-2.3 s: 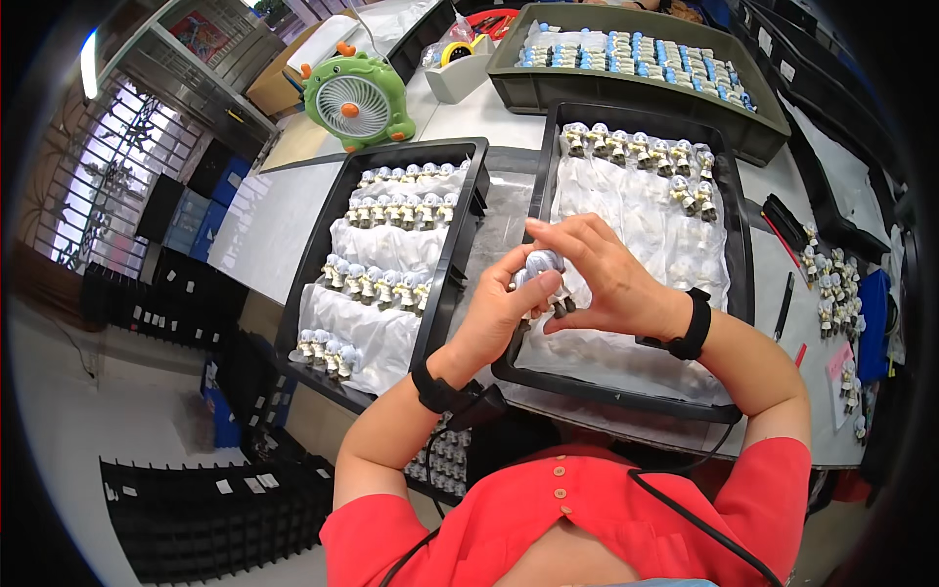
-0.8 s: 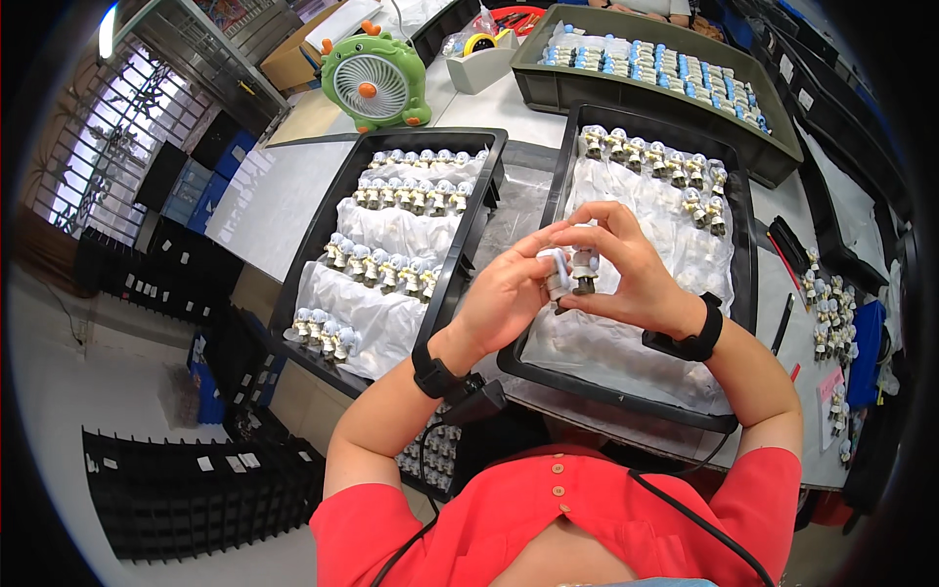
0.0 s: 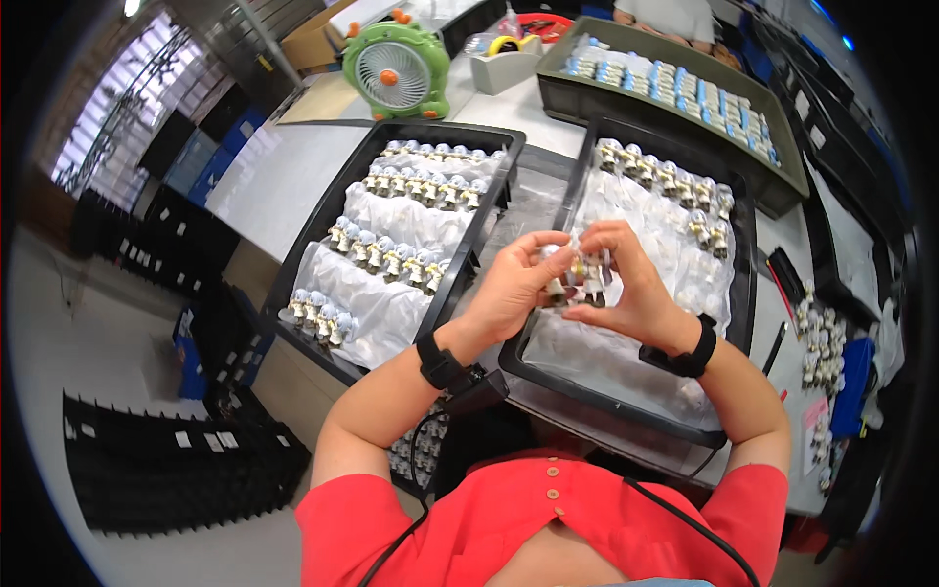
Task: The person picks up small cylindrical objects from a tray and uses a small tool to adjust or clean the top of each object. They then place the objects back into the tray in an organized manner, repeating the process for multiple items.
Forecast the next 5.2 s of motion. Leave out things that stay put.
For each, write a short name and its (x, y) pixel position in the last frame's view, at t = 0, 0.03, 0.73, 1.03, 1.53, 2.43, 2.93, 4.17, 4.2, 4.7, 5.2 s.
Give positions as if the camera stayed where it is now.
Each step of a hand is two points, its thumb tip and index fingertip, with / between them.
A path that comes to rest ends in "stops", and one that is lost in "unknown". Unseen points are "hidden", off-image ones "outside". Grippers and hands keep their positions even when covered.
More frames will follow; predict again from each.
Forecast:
small blue-haired figurine: (555, 276) (558, 280) (443, 287) (401, 291) (364, 329) stops
small blue-haired figurine: (591, 273) (586, 276) (474, 279) (431, 281) (386, 327) (389, 336) (380, 345) stops
small blue-haired figurine: (698, 227) (698, 227) (698, 227) (698, 227) (698, 227) (698, 227) (698, 227) (590, 250) (592, 251) (586, 262) (585, 259)
left hand: (567, 246)/(573, 240) (565, 246)/(574, 240) (630, 279)/(586, 190) (644, 457)/(653, 448) (537, 430)/(527, 431) (564, 409)/(584, 402) (589, 407)/(613, 406) (593, 267)/(592, 218) (592, 268)/(592, 219) (583, 271)/(587, 231) (581, 267)/(585, 229)
right hand: (573, 313)/(589, 249) (570, 316)/(584, 251) (588, 275)/(589, 221) (432, 314)/(424, 255) (384, 348)/(384, 292) (389, 345)/(398, 322) (392, 288)/(396, 270) (594, 272)/(588, 223) (595, 273)/(589, 225) (590, 281)/(588, 237) (591, 280)/(586, 236)

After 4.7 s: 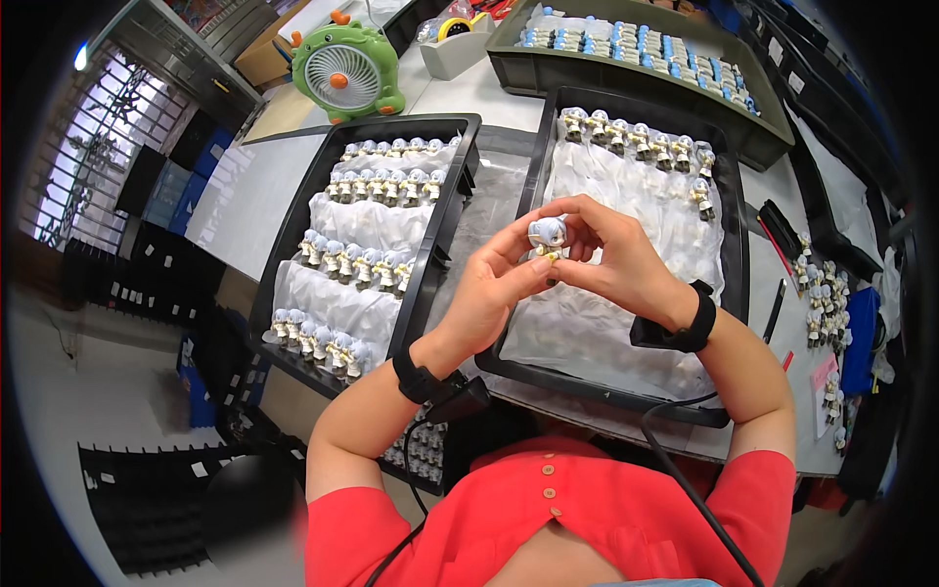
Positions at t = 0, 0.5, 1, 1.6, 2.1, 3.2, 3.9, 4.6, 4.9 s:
small blue-haired figurine: (549, 245) (547, 242) (539, 242) (549, 240) (540, 270) (533, 260) (533, 257) (523, 270) (537, 279)
left hand: (546, 256)/(548, 210) (543, 252)/(546, 208) (523, 237)/(536, 208) (521, 233)/(537, 208) (545, 258)/(563, 240) (512, 224)/(562, 223) (512, 224)/(563, 222) (523, 243)/(530, 246) (549, 258)/(550, 245)
right hand: (557, 265)/(548, 217) (557, 264)/(546, 216) (554, 290)/(539, 204) (555, 285)/(548, 203) (543, 299)/(527, 226) (542, 296)/(530, 216) (543, 297)/(534, 210) (557, 238)/(558, 192) (610, 195)/(617, 160)

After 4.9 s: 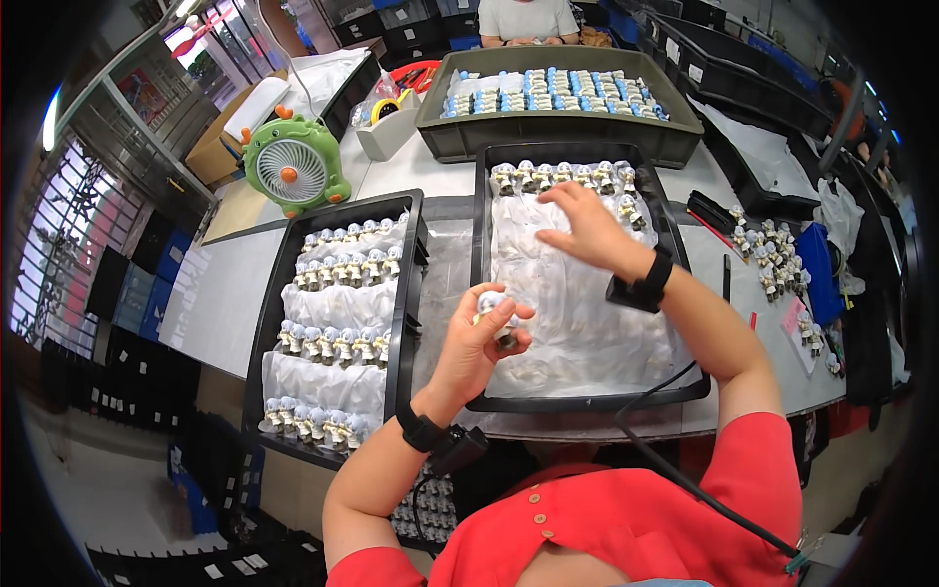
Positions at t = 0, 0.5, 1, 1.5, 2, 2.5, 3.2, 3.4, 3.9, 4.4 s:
small blue-haired figurine: (497, 317) (504, 324) (484, 317) (481, 320) (478, 333) (472, 314) (480, 335) (480, 335) (474, 314) (476, 335)
small blue-haired figurine: (631, 211) (621, 207) (517, 241) (497, 283) (496, 290) (496, 286) (496, 279) (494, 281) (490, 293) (496, 294)
left hand: (505, 301)/(504, 291) (514, 303)/(519, 293) (498, 290)/(498, 264) (496, 291)/(494, 274) (478, 282)/(497, 279) (506, 301)/(486, 269) (474, 285)/(492, 269) (472, 285)/(490, 267) (509, 306)/(492, 273) (478, 290)/(503, 270)
right hand: (546, 234)/(546, 202) (625, 220)/(615, 197) (532, 262)/(516, 211) (510, 310)/(491, 260) (518, 335)/(483, 256) (513, 320)/(491, 249) (515, 321)/(494, 244) (514, 317)/(496, 243) (518, 312)/(483, 271) (519, 332)/(486, 258)

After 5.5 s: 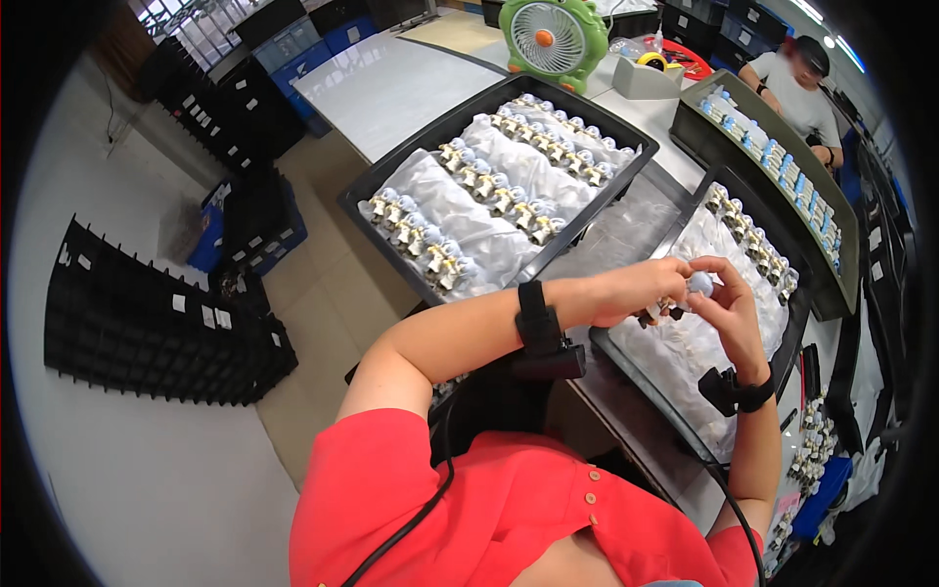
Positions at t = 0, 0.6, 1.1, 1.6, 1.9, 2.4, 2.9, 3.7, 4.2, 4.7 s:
small blue-haired figurine: (654, 308) (487, 263) (405, 231) (370, 236) (370, 241) (366, 253) (480, 236) (689, 275) (683, 291) (683, 297)
small blue-haired figurine: (694, 289) (585, 235) (491, 282) (487, 293) (483, 292) (482, 292) stops
left hand: (690, 290)/(695, 285) (493, 285)/(506, 257) (425, 243)/(425, 212) (391, 242)/(388, 214) (390, 246)/(387, 219) (386, 256)/(383, 228) (485, 253)/(488, 194) (451, 221)/(445, 181) (429, 214)/(424, 169) (448, 269)/(453, 265)
right hand: (694, 297)/(693, 263) (596, 237)/(590, 218) (495, 287)/(494, 261) (493, 302)/(486, 275) (498, 298)/(480, 250) (492, 299)/(472, 245) (513, 262)/(495, 206) (691, 273)/(690, 249) (683, 288)/(684, 268) (689, 277)/(689, 254)

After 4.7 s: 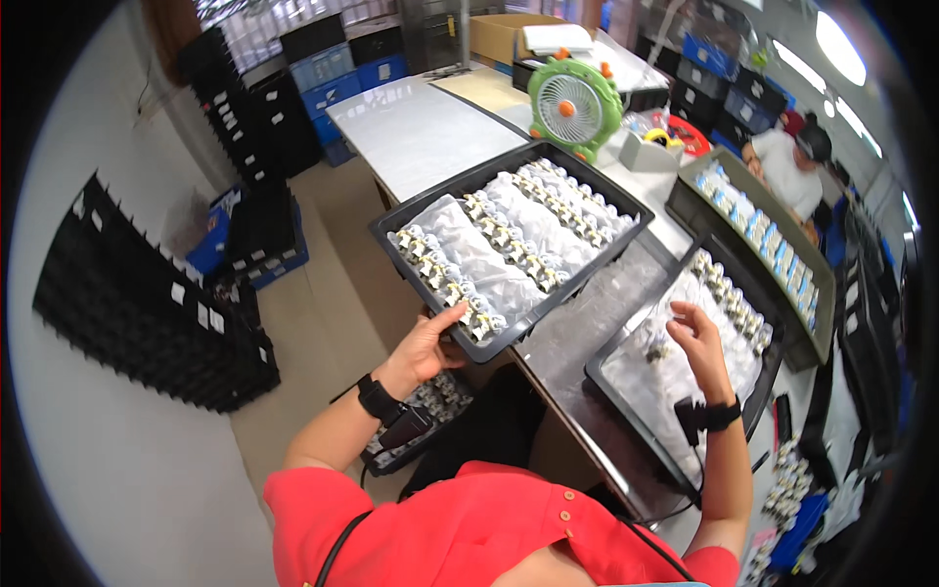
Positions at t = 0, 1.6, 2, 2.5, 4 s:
black tray with four rows of figurines: (509, 244) (449, 220) (435, 230) (433, 181) (442, 138)
left hand: (460, 304)/(462, 302) (393, 294)/(386, 277) (364, 330)/(358, 335) (370, 256)/(358, 232) (429, 263)/(425, 235)
right hand: (669, 326)/(670, 306) (520, 245)/(526, 241) (484, 256)/(497, 257) (474, 231)/(482, 223) (750, 468)/(749, 454)

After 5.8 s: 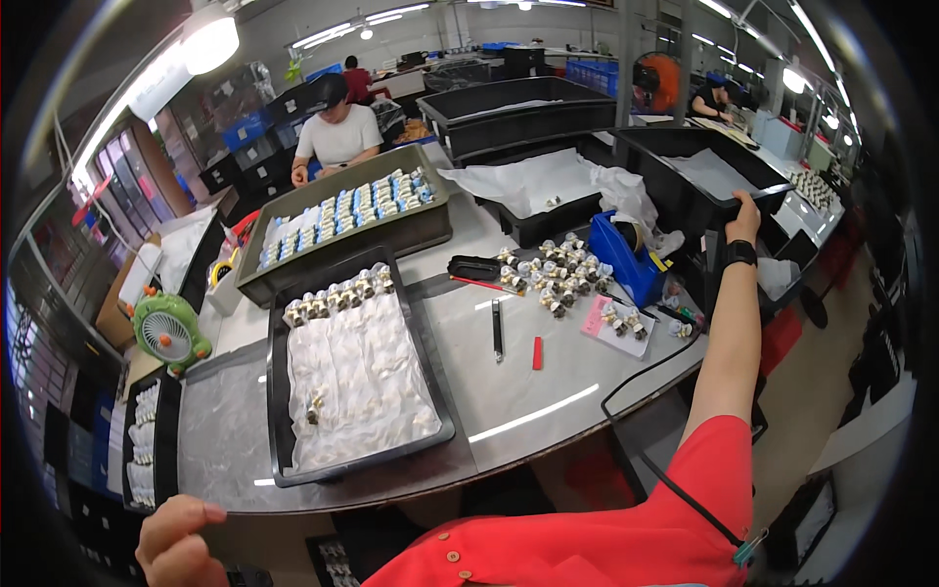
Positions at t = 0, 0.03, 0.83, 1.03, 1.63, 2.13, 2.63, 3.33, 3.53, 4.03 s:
black tray with white paper liner: (704, 173) (705, 175) (422, 279) (311, 374) (223, 469) (223, 465) (226, 465) (219, 460) (200, 456) (200, 456)
left hand: outside/(203, 556) (222, 568)/(195, 526) (267, 409)/(285, 368) (241, 498)/(219, 458) (196, 562)/(185, 539) (229, 504)/(209, 471) (273, 504)/(261, 442) (273, 444)/(263, 410) (249, 413)/(236, 383) (279, 397)/(276, 379)
right hand: (741, 201)/(744, 188) (738, 206)/(742, 193) (623, 323)/(597, 262) (439, 378)/(416, 333) (248, 482)/(256, 466) (271, 498)/(252, 467) (299, 460)/(292, 451) (293, 398)/(288, 393) (299, 358)/(296, 350) (335, 421)/(319, 395)

